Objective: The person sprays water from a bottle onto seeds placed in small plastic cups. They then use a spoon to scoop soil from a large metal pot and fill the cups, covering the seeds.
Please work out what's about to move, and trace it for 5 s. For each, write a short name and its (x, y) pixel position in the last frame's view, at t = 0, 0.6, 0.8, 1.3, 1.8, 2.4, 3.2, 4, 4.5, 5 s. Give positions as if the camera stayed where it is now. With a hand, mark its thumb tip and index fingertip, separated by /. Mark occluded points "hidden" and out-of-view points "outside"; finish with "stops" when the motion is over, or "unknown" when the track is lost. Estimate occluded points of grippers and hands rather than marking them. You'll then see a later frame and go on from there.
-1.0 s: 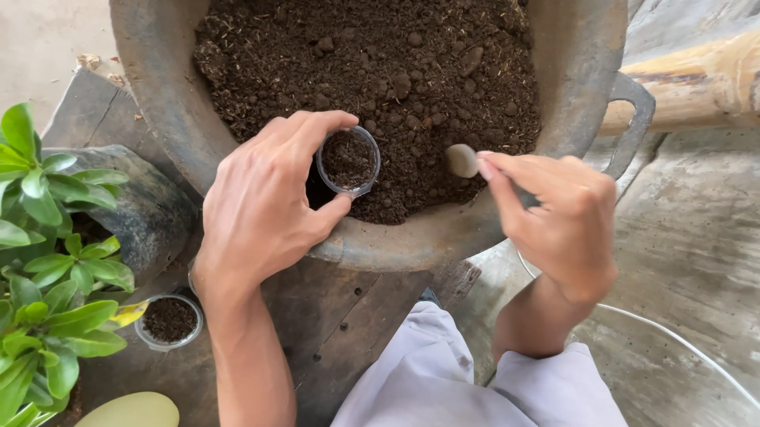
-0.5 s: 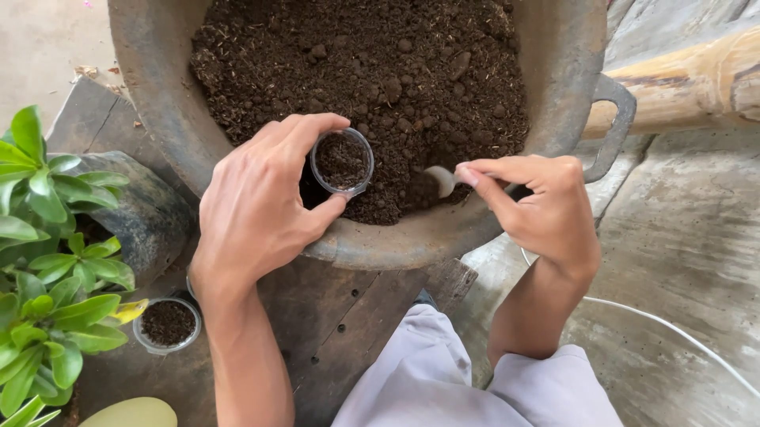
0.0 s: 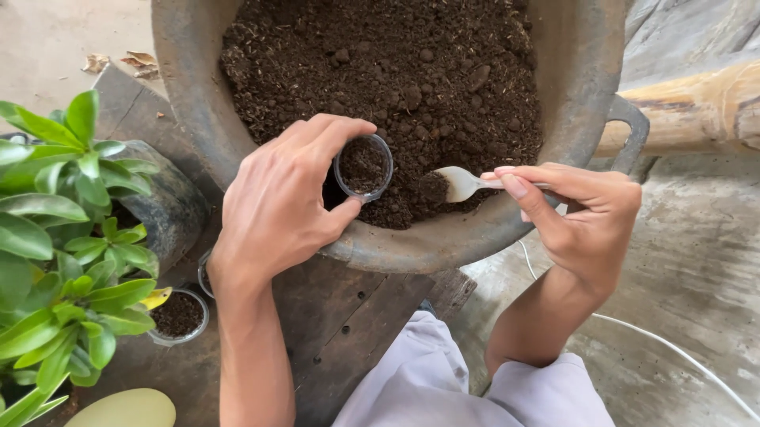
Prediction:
small clear plastic cup of soil: (363, 167) (365, 171) (367, 171) (365, 170) (364, 170) (366, 172) (365, 167) (351, 171) (342, 161) (339, 152)
white plastic spoon: (477, 184) (417, 179) (406, 181) (424, 182) (410, 180) (416, 173) (468, 146) (401, 173) (489, 187) (433, 174)
left hand: (354, 198)/(368, 132) (368, 207)/(366, 121) (369, 210)/(359, 108) (370, 210)/(357, 112) (364, 202)/(350, 144) (370, 206)/(351, 148) (375, 195)/(360, 126) (380, 185)/(343, 149) (358, 179)/(346, 135) (349, 185)/(345, 96)
right hand: (510, 170)/(503, 172) (440, 180)/(436, 174) (431, 187)/(431, 187) (459, 176)/(454, 178) (438, 170)/(435, 170) (453, 156)/(442, 160) (521, 138)/(508, 131) (428, 197)/(423, 197) (528, 167)/(509, 177) (445, 176)/(443, 167)

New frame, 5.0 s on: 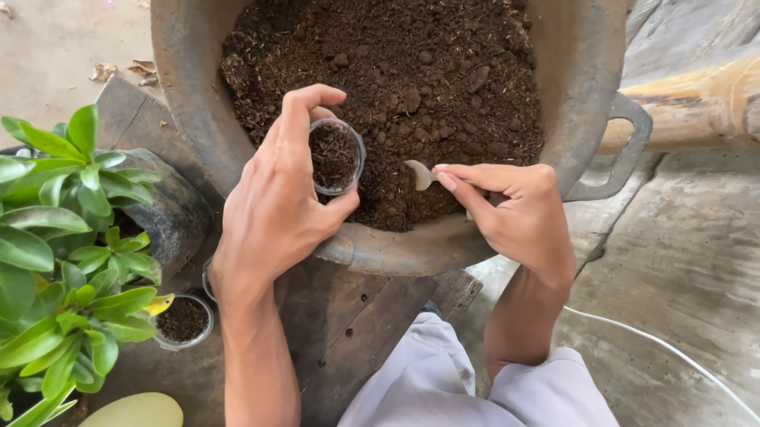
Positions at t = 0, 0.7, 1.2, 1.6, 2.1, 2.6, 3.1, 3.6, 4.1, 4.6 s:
small clear plastic cup of soil: (335, 158) (343, 168) (289, 134) (278, 120) (347, 164) (352, 168) (360, 175) (361, 174) (358, 172) (366, 198)
white plastic spoon: (431, 177) (438, 178) (397, 179) (438, 178) (452, 186) (415, 188) (401, 193) (433, 177) (451, 184) (481, 216)
left hand: (346, 190)/(340, 103) (373, 186)/(341, 146) (339, 133)/(285, 80) (311, 148)/(243, 55) (356, 191)/(360, 120) (345, 207)/(354, 129) (378, 207)/(351, 151) (379, 210)/(349, 149) (365, 204)/(356, 142) (379, 227)/(365, 166)
right hand: (443, 179)/(440, 170) (454, 181)/(449, 177) (412, 188)/(405, 178) (461, 161)/(451, 165) (492, 162)/(479, 166) (451, 189)/(448, 192) (429, 209)/(421, 203) (472, 197)/(460, 187) (498, 184)/(477, 200) (518, 196)/(496, 201)

